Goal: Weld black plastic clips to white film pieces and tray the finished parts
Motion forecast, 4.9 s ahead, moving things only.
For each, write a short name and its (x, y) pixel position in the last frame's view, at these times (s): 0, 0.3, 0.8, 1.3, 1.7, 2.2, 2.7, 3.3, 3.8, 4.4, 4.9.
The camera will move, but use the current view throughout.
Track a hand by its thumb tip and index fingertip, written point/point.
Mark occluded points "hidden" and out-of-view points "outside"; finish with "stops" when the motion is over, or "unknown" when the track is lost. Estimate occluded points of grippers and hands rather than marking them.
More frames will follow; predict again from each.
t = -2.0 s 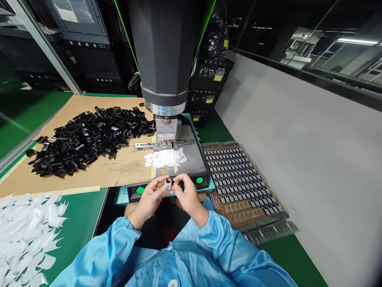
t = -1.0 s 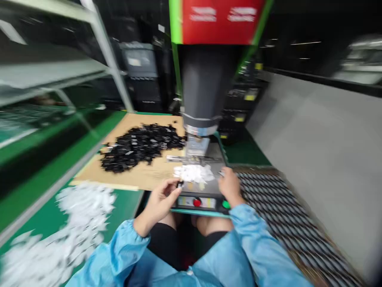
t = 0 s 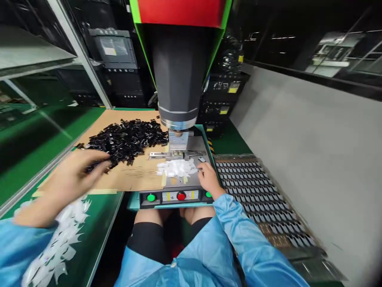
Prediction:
handful of black plastic clips: hidden hidden hidden hidden hidden hidden hidden (166, 133) (147, 142) (141, 156) (135, 163)
white film piece: hidden hidden (181, 167) (170, 157) (174, 153) hidden hidden hidden hidden hidden hidden
white film piece: hidden hidden (192, 170) (188, 158) (180, 153) hidden hidden hidden hidden hidden hidden
left hand: (124, 171)/(127, 164) (179, 179)/(184, 173) (182, 170)/(184, 170) (170, 155)/(171, 156) (176, 155)/(177, 156) (177, 159)/(177, 157) (176, 161)/(176, 158) (170, 142)/(171, 138) (155, 145)/(154, 147) (148, 158)/(147, 157) (143, 170)/(139, 157)
right hand: (200, 171)/(195, 167) (196, 173)/(191, 171) (197, 172)/(193, 171) (192, 159)/(188, 158) (180, 156)/(179, 153) (180, 160)/(177, 151) (181, 160)/(177, 152) (192, 167)/(189, 162) stops

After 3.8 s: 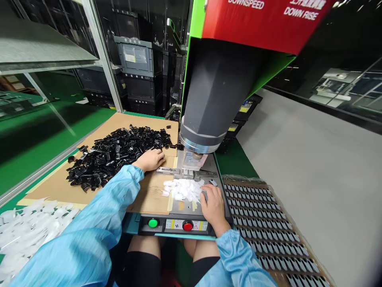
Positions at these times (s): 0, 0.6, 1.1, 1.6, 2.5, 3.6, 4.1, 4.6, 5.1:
black plastic clip: hidden hidden hidden (155, 181) (194, 174) (192, 175) hidden hidden hidden
handful of black plastic clips: (158, 159) (150, 175) (146, 184) (143, 187) stops
left hand: (164, 161)/(163, 162) (155, 175)/(154, 174) (149, 191)/(147, 175) (149, 193)/(146, 184) (180, 178)/(180, 175) (172, 198)/(173, 186) (154, 220)/(159, 208) (156, 179)/(152, 176) (151, 206)/(156, 206)
right hand: (204, 194)/(201, 189) (203, 194)/(200, 191) (203, 195)/(200, 190) (157, 185)/(155, 174) (196, 177)/(192, 172) (214, 202)/(211, 190) (221, 225)/(219, 209) (220, 223)/(219, 209) (219, 222)/(217, 208)

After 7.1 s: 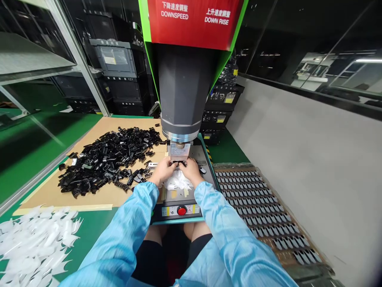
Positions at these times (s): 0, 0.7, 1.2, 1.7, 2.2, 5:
black plastic clip: hidden (179, 207) (178, 210) (179, 214) (180, 215) (259, 227)
black plastic clip: (182, 163) (185, 204) (185, 209) (188, 211) (189, 213) hidden
right hand: (181, 163)/(181, 162) (183, 208)/(184, 198) (184, 211)/(186, 202) (190, 209)/(188, 201) (190, 211)/(188, 203) (255, 225)/(254, 220)

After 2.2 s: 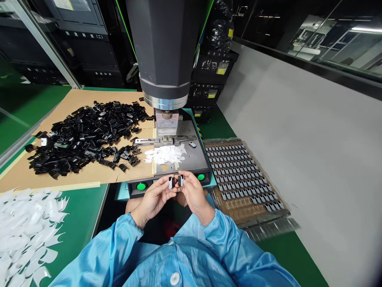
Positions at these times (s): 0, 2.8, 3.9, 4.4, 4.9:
black plastic clip: (171, 183) (242, 188) hidden hidden hidden
white film piece: hidden hidden (149, 155) (151, 156) (162, 143)
white film piece: hidden hidden (179, 151) (187, 150) (178, 142)
right hand: (181, 179)/(180, 173) (240, 187)/(239, 183) (180, 153)/(178, 153) (188, 152)/(186, 150) (180, 145)/(177, 142)

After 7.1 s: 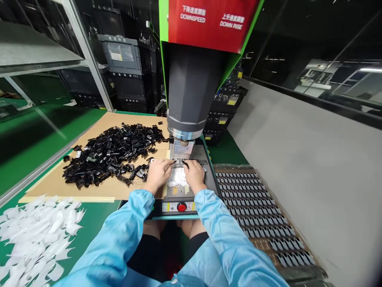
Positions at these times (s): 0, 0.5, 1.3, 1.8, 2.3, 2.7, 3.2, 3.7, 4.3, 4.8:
left hand: (171, 166)/(173, 164) (178, 166)/(178, 162) (150, 200)/(152, 189) (145, 181)/(146, 177) (143, 183)/(146, 178) (139, 180)/(138, 178) (139, 172)/(142, 170) (138, 175)/(141, 174) (140, 172)/(143, 173) (181, 164)/(181, 159)
right hand: (185, 165)/(185, 162) (184, 168)/(183, 160) (213, 204)/(209, 190) (210, 200)/(209, 190) (209, 199)/(209, 189) (209, 199)/(208, 188) (209, 199)/(208, 188) (197, 178)/(195, 172) (184, 165)/(186, 160) (182, 162)/(185, 158)

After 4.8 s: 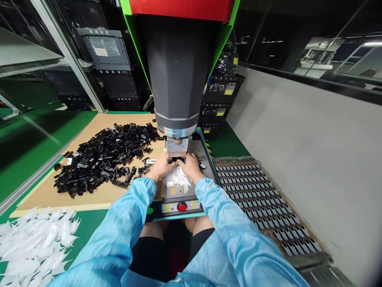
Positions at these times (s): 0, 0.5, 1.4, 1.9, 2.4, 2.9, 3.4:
black plastic clip: (174, 159) (173, 182) (174, 204) (175, 209) (180, 213) stops
black plastic clip: (181, 159) (183, 180) (185, 204) (187, 210) (187, 214) (193, 217) (193, 216)
left hand: (178, 163)/(178, 157) (176, 186)/(173, 179) (176, 209)/(174, 203) (174, 208)/(178, 201) (179, 217)/(179, 205) (181, 220)/(181, 208) (181, 220)/(181, 208)
right hand: (179, 160)/(182, 156) (181, 184)/(183, 176) (185, 206)/(186, 197) (189, 208)/(187, 198) (187, 214)/(187, 210) (188, 213)/(187, 214) (187, 213)/(186, 215)

